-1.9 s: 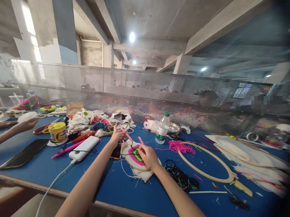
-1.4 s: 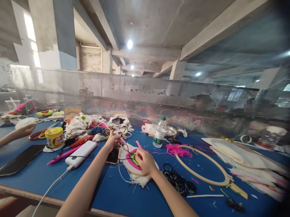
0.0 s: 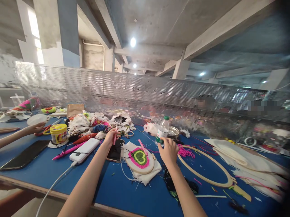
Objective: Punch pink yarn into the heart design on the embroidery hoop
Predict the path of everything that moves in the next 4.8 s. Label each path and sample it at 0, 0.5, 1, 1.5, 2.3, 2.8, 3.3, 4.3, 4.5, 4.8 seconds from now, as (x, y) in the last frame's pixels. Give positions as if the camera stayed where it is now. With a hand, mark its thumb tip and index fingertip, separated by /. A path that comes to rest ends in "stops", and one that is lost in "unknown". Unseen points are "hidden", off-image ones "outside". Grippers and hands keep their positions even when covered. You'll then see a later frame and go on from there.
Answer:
pink punch needle with black yarn: (115, 136) (120, 141) (124, 140) (124, 147) (114, 153) (111, 151) (116, 152) (117, 139) (117, 139) (118, 141)
left hand: (117, 131)/(119, 130) (131, 139)/(131, 141) (136, 145)/(142, 145) (141, 149)/(142, 150) (133, 147)/(133, 150) (130, 144)/(130, 145) (136, 150)/(135, 152) (111, 130)/(113, 124) (112, 129)/(112, 122) (116, 130)/(115, 121)
right hand: (161, 143)/(160, 141) (150, 145)/(148, 139) (144, 145)/(145, 141) (144, 147)/(144, 144) (142, 151)/(143, 149) (146, 152)/(146, 151) (140, 152)/(139, 153) (130, 155)/(129, 153) (119, 151)/(118, 154) (122, 147)/(124, 152)

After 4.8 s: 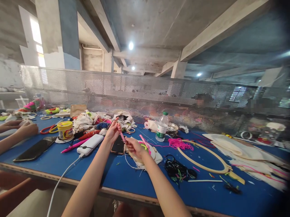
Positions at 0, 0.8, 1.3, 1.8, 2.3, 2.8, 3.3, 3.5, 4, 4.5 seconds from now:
right hand: (126, 138)/(127, 143) (130, 142)/(131, 146) (132, 139)/(132, 143) (121, 143)/(119, 146) (120, 145)/(123, 152) (121, 148)/(123, 154) (122, 150)/(125, 155) (122, 151)/(125, 155) (122, 153)/(125, 156) (127, 137)/(129, 138)

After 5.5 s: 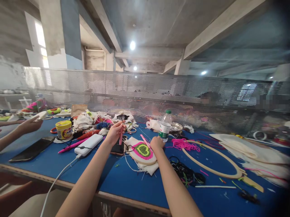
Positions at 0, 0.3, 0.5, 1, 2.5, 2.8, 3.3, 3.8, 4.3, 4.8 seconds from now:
pink punch needle with black yarn: (121, 136) (115, 126) (112, 133) (113, 134) (113, 135) (114, 136) (113, 140) (121, 133) (114, 139) (113, 139)
thin wire needle threader: hidden (149, 125) (144, 115) (134, 127) (133, 130) (133, 131) (138, 132) (131, 129) hidden hidden
left hand: (123, 125)/(125, 121) (122, 124)/(123, 122) (123, 127)/(125, 125) (130, 132)/(130, 133) (131, 135)/(133, 135) (131, 135)/(134, 135) (128, 135)/(134, 134) (129, 130)/(131, 128) stops
right hand: (154, 140)/(153, 138) (155, 136)/(153, 135) (149, 128)/(147, 129) (138, 125)/(138, 126) (136, 129)/(134, 129) (135, 132)/(133, 132) (144, 125)/(142, 125) (133, 131)/(131, 129) (131, 130)/(132, 130) (132, 129)/(132, 130)

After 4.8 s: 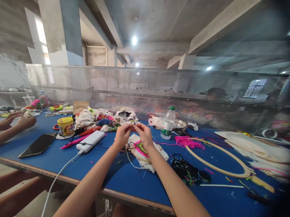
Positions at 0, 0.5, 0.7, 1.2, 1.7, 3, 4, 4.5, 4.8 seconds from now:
pink punch needle with black yarn: (115, 136) (115, 137) (114, 137) hidden hidden (123, 133) (121, 130) (120, 131) (117, 128)
left hand: (132, 128)/(135, 126) (130, 126)/(133, 123) (130, 127)/(134, 124) (130, 127)/(134, 124) (133, 125)/(132, 126) (120, 120)/(121, 114) (120, 120)/(121, 113) (121, 119)/(122, 113) (127, 124)/(128, 118)
right hand: (134, 126)/(134, 127) (137, 124)/(136, 125) (135, 124)/(135, 122) (138, 124)/(139, 125) (135, 125)/(135, 126) (122, 144)/(122, 149) (123, 151)/(126, 161) (124, 147)/(125, 153) (128, 134)/(131, 129)

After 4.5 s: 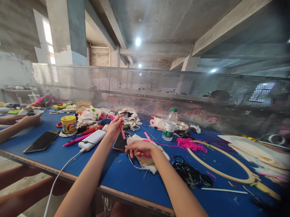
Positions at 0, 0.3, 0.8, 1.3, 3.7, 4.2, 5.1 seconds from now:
pink punch needle with black yarn: (122, 131) (119, 127) (117, 135) hidden hidden (36, 136) hidden
left hand: (123, 119)/(124, 113) (129, 124)/(130, 118) (134, 131)/(137, 126) (135, 131)/(139, 128) unknown
right hand: (125, 147)/(127, 153) (130, 134)/(132, 129) (135, 128)/(135, 127) (136, 126)/(136, 128) (143, 127)/(140, 129) (154, 125)/(152, 126) (150, 142)/(154, 143)

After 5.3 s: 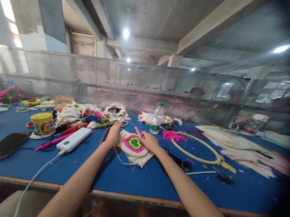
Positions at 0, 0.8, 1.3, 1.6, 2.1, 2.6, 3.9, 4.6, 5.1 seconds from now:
embroidery hoop with heart design on white cloth: (135, 145) (135, 145) (135, 145) (135, 145) (135, 145) (136, 144) (125, 135) stops
pink punch needle with pink yarn: (138, 132) (145, 130) (145, 130) (145, 130) (145, 130) (144, 129) (141, 131) (141, 130) (138, 138)
left hand: (116, 132)/(125, 127) (118, 132)/(125, 127) (116, 133)/(122, 126) (116, 132)/(122, 131) (116, 133)/(121, 134) (129, 139)/(122, 139) (118, 120)/(118, 127) stops
right hand: (138, 137)/(141, 138) (143, 138)/(145, 138) (144, 138)/(146, 139) (144, 138)/(146, 139) (144, 138)/(146, 138) (143, 136)/(145, 137) (136, 136)/(135, 137) (136, 134)/(137, 134) (133, 139)/(135, 143)

